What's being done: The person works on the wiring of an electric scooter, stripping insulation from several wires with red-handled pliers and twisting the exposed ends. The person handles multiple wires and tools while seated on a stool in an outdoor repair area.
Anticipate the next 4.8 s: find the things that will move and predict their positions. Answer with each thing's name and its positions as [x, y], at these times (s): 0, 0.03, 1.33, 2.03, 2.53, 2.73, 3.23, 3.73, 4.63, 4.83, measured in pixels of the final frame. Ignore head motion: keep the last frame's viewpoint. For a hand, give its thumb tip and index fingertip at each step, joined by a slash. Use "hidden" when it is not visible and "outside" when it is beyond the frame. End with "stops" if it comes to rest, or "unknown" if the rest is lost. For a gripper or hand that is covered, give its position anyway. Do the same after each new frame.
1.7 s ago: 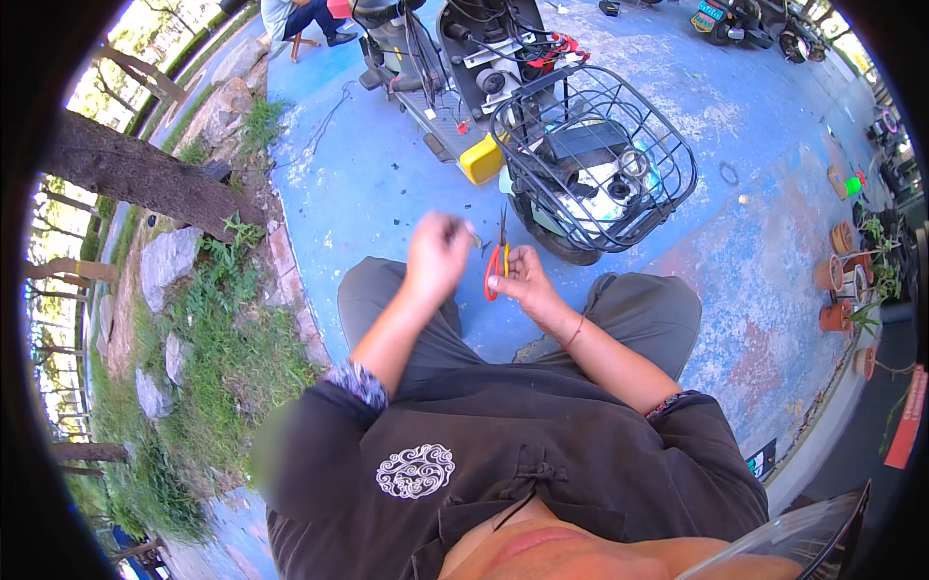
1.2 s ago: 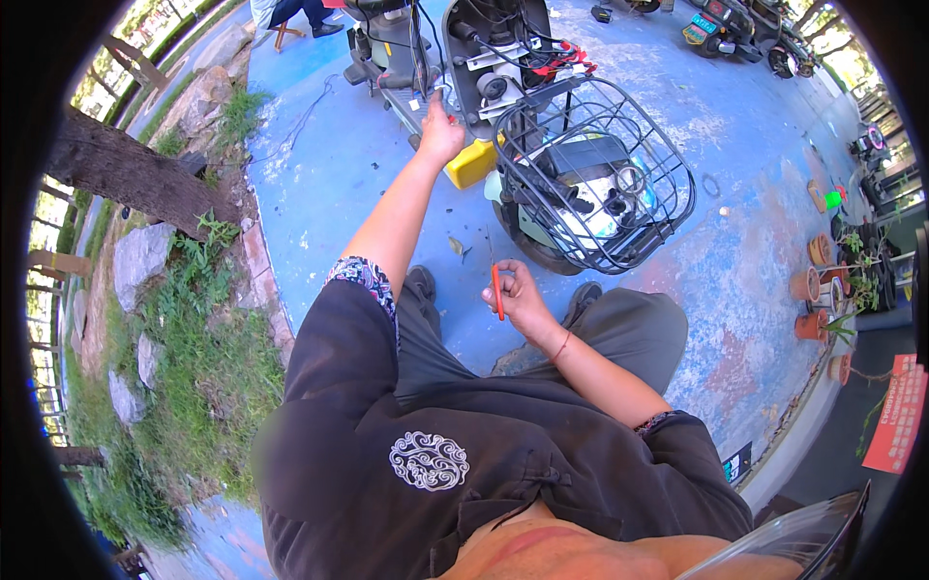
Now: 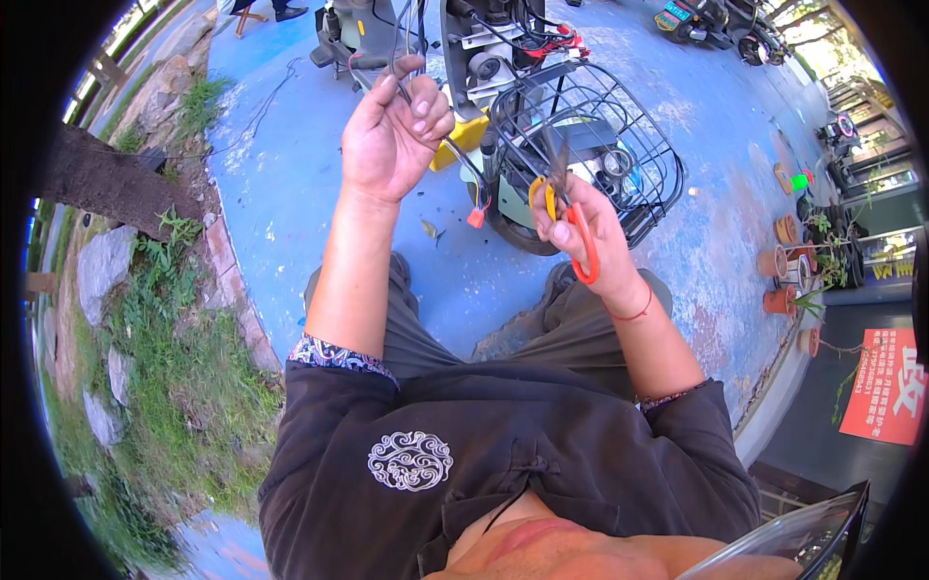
red and yellow handled scissors: [562, 210] [559, 204] [494, 112] [497, 111] [490, 98] [493, 108] [498, 106] [492, 106] [460, 68] [453, 65]
black cable with red connector: [443, 141] [441, 139] [420, 110] [427, 111] [419, 128] [416, 126] [422, 112] [414, 102] [419, 97] [420, 96]
left hand: [390, 79]/[415, 83] [390, 80]/[416, 82] [445, 92]/[448, 88] [467, 95]/[465, 94] [455, 78]/[454, 80] [435, 83]/[452, 79] [452, 88]/[456, 85] [452, 81]/[449, 83] [437, 86]/[449, 76] [442, 87]/[449, 78]
right hand: [544, 233]/[538, 201] [541, 224]/[535, 192] [471, 131]/[508, 108] [471, 126]/[518, 116] [458, 108]/[495, 127] [461, 128]/[505, 114] [469, 126]/[514, 100] [456, 118]/[500, 132] [440, 70]/[450, 39] [443, 70]/[451, 45]

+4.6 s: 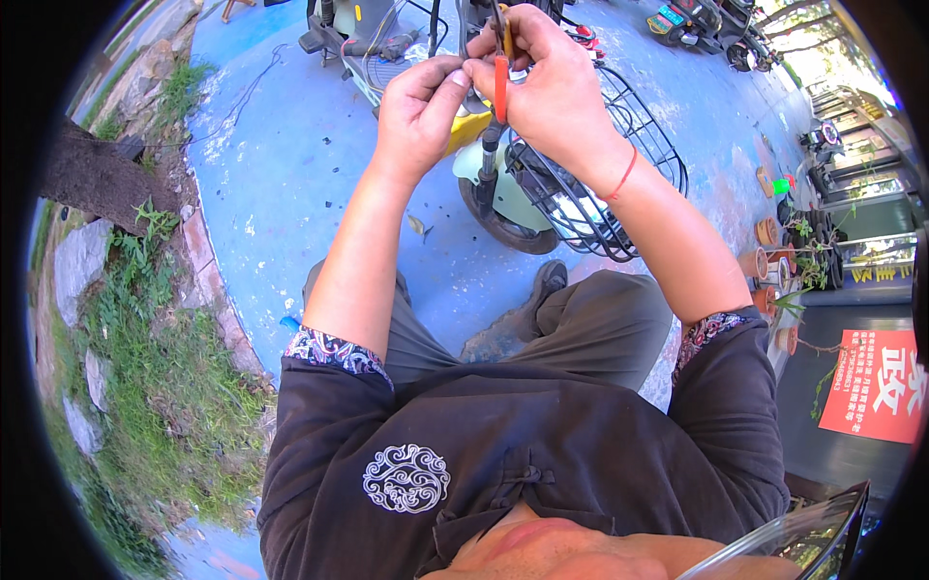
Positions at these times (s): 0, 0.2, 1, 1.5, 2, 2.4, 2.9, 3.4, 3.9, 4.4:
red and yellow handled scissors: [501, 61] [493, 56] [503, 49] [496, 49] [497, 48] [498, 46] [501, 41] [512, 31] [527, 68] [483, 142]
black cable with red connector: [463, 87] [463, 86] [447, 122] [447, 125] [447, 127] [446, 128] [440, 128] [441, 128] [439, 125] [439, 117]
left hand: [464, 77]/[475, 67] [468, 79]/[474, 69] [438, 60]/[449, 62] [438, 58]/[457, 72] [434, 54]/[454, 71] [437, 56]/[458, 71] [444, 57]/[460, 73] [450, 61]/[465, 72] [452, 62]/[458, 50] [442, 56]/[452, 53]
right hand: [479, 60]/[493, 29] [481, 60]/[494, 35] [465, 57]/[480, 44] [454, 49]/[476, 29] [458, 49]/[478, 28] [459, 48]/[477, 26] [463, 47]/[478, 26] [501, 27]/[511, 9] [488, 83]/[496, 72] [472, 111]/[458, 169]

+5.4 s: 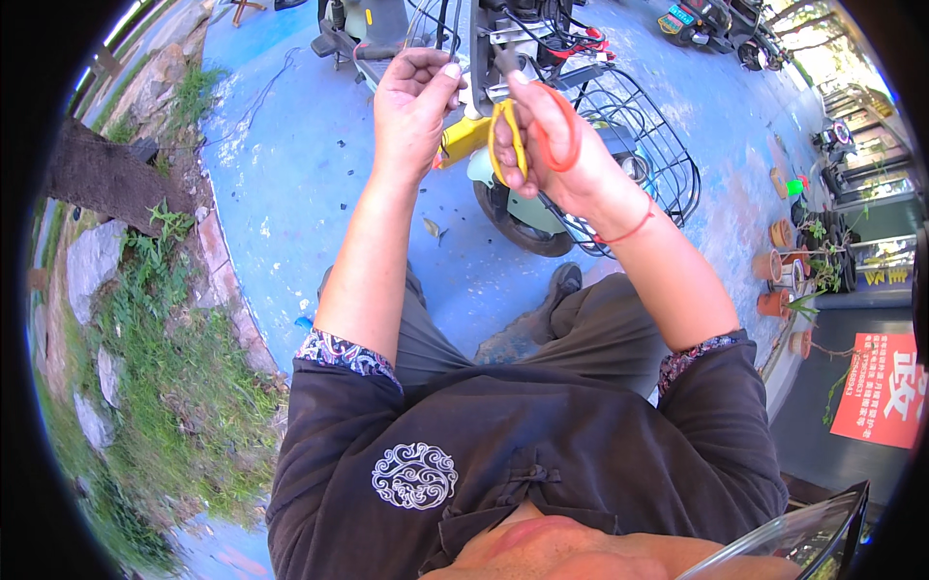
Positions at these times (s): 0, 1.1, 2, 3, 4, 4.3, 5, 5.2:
red and yellow handled scissors: [527, 120] [533, 59] [504, 44] [521, 116] [538, 134] [511, 145] [479, 137] [479, 132]
left hand: [456, 68]/[449, 62] [464, 74]/[465, 60] [443, 63]/[456, 57] [455, 63]/[451, 55] [435, 62]/[442, 64] [431, 67]/[444, 65] [416, 71]/[428, 71] [419, 73]/[431, 74]
right hand: [504, 85]/[509, 144] [498, 68]/[504, 59] [466, 45]/[479, 37] [503, 87]/[518, 141] [520, 113]/[538, 168] [494, 120]/[503, 177] [457, 113]/[474, 168] [453, 104]/[470, 164]

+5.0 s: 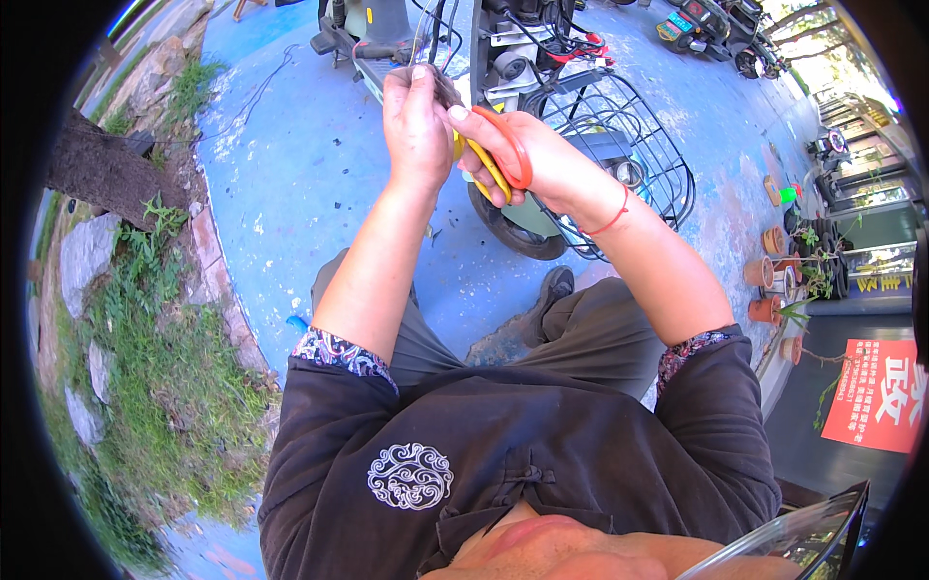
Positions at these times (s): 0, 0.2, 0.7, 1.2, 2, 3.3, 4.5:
red and yellow handled scissors: [479, 138] [479, 132] [510, 132] [508, 50] [523, 61] [460, 58] [483, 57]
black cable with red connector: [450, 123] [454, 122] [455, 125] [460, 124] [482, 101] [433, 114] [439, 105]
left hand: [417, 70]/[429, 70] [421, 72]/[433, 74] [420, 66]/[432, 62] [457, 68]/[461, 66] [485, 75]/[483, 71] [410, 58]/[408, 48] [413, 52]/[417, 45]
right hand: [458, 112]/[473, 168] [455, 104]/[469, 164] [483, 112]/[491, 157] [473, 55]/[483, 44] [482, 66]/[501, 43] [436, 46]/[447, 38] [441, 49]/[456, 35]

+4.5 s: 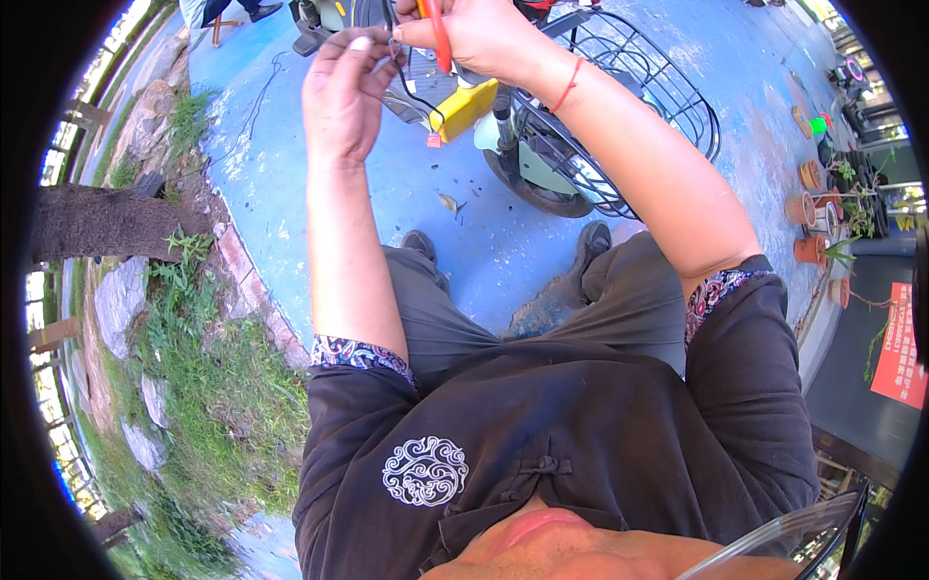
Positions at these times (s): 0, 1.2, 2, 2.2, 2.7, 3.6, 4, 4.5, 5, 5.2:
red and yellow handled scissors: [436, 26] [444, 19] [447, 12] [457, 13] [487, 94] [479, 79] [500, 90] [492, 80] [495, 84] [519, 82]
black cable with red connector: [405, 87] [407, 97] [414, 95] [417, 106] [413, 101] [415, 101] [416, 99] [419, 98] [426, 100] [429, 100]
left hand: [363, 42]/[367, 33] [397, 42]/[386, 39] [386, 43]/[395, 42] [400, 51]/[402, 44] [407, 53]/[402, 46] [407, 56]/[404, 47] [403, 56]/[397, 48] [404, 59]/[393, 53] [402, 63]/[397, 56] [388, 62]/[391, 57]
right hand: [386, 31]/[400, 12] [405, 39]/[419, 21] [412, 25]/[421, 17] [418, 20]/[429, 10] [448, 104]/[486, 124] [444, 94]/[490, 96] [464, 102]/[524, 105] [457, 94]/[509, 91] [463, 104]/[514, 89] [488, 99]/[546, 92]

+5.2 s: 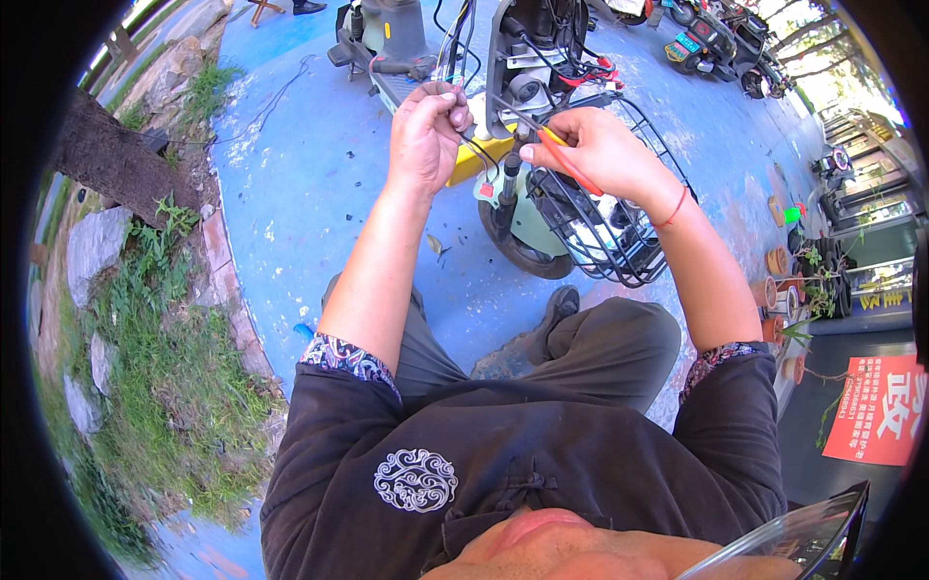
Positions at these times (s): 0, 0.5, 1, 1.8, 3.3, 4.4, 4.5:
red and yellow handled scissors: [553, 148] [526, 140] [526, 146] [639, 193] hidden hidden hidden
black cable with red connector: [470, 142] [478, 143] [477, 143] [485, 159] [477, 118] [487, 110] [485, 110]
left hand: [445, 98]/[449, 94] [442, 98]/[453, 94] [437, 98]/[445, 95] [489, 162]/[487, 159] [477, 78]/[469, 63] [484, 65]/[483, 63] [480, 64]/[479, 61]
right hand: [526, 156]/[571, 161] [504, 153]/[541, 153] [503, 159]/[538, 150] [636, 194]/[656, 199] [489, 62]/[491, 55] [503, 76]/[501, 81] [501, 77]/[499, 84]

